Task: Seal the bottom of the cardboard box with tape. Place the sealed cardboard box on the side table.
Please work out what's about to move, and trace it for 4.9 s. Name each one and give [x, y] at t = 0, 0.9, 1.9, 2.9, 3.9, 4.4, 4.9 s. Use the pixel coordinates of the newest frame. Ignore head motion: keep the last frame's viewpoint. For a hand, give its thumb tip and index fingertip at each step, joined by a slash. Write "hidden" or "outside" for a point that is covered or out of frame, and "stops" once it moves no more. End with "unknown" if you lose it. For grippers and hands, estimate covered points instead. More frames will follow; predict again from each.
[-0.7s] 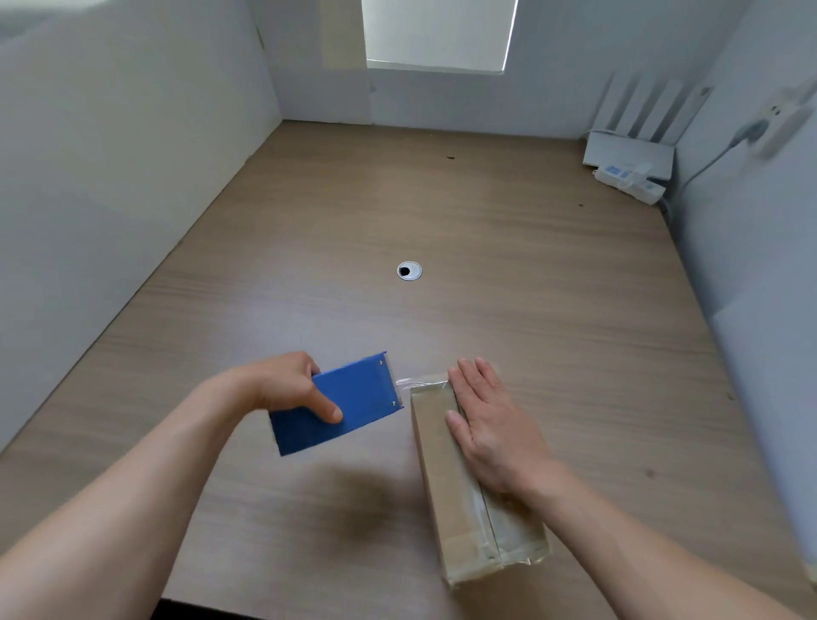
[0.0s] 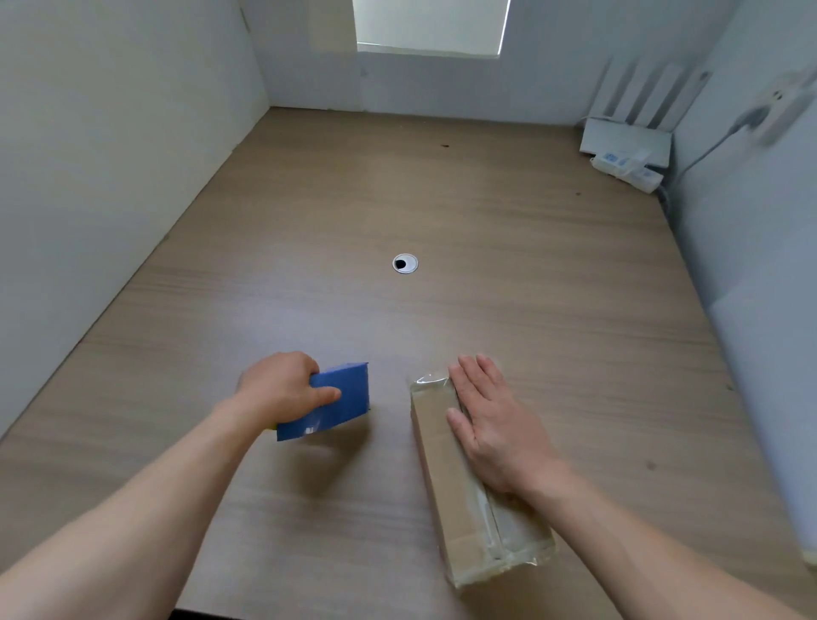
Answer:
small brown cardboard box: [477, 483] [486, 479] [477, 465] [483, 495] [496, 546] [499, 524] [497, 506]
left hand: [332, 391]/[306, 394] [424, 367]/[428, 397] [411, 351]/[379, 364] [522, 594]/[445, 455] [490, 616]/[472, 500] [385, 486]/[403, 465] [462, 482]/[406, 467]
right hand: [450, 407]/[454, 360] [464, 367]/[452, 375] [496, 363]/[496, 361] [520, 476]/[504, 460] [529, 584]/[530, 507] [576, 588]/[614, 488] [533, 454]/[548, 434]

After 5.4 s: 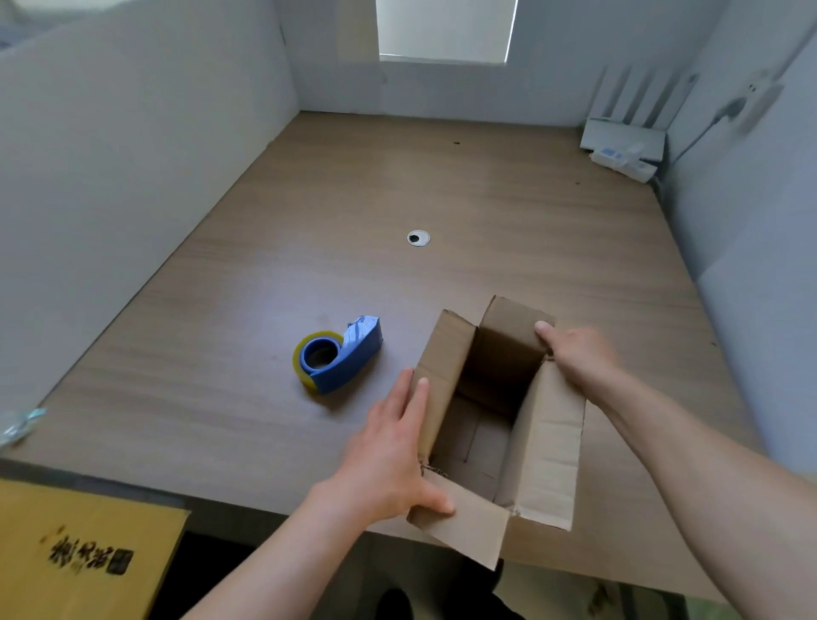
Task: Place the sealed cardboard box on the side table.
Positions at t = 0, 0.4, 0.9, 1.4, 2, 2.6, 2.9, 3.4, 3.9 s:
small brown cardboard box: [494, 428] [488, 424] [479, 413] [476, 416] [271, 594] outside hidden hidden hidden
left hand: [455, 503]/[423, 372] [446, 493]/[407, 374] [430, 451]/[417, 399] [430, 455]/[425, 399] outside outside unknown
right hand: [537, 322]/[552, 362] [546, 324]/[541, 350] [506, 479]/[543, 425] [528, 458]/[531, 387] [361, 577]/[313, 522] outside unknown

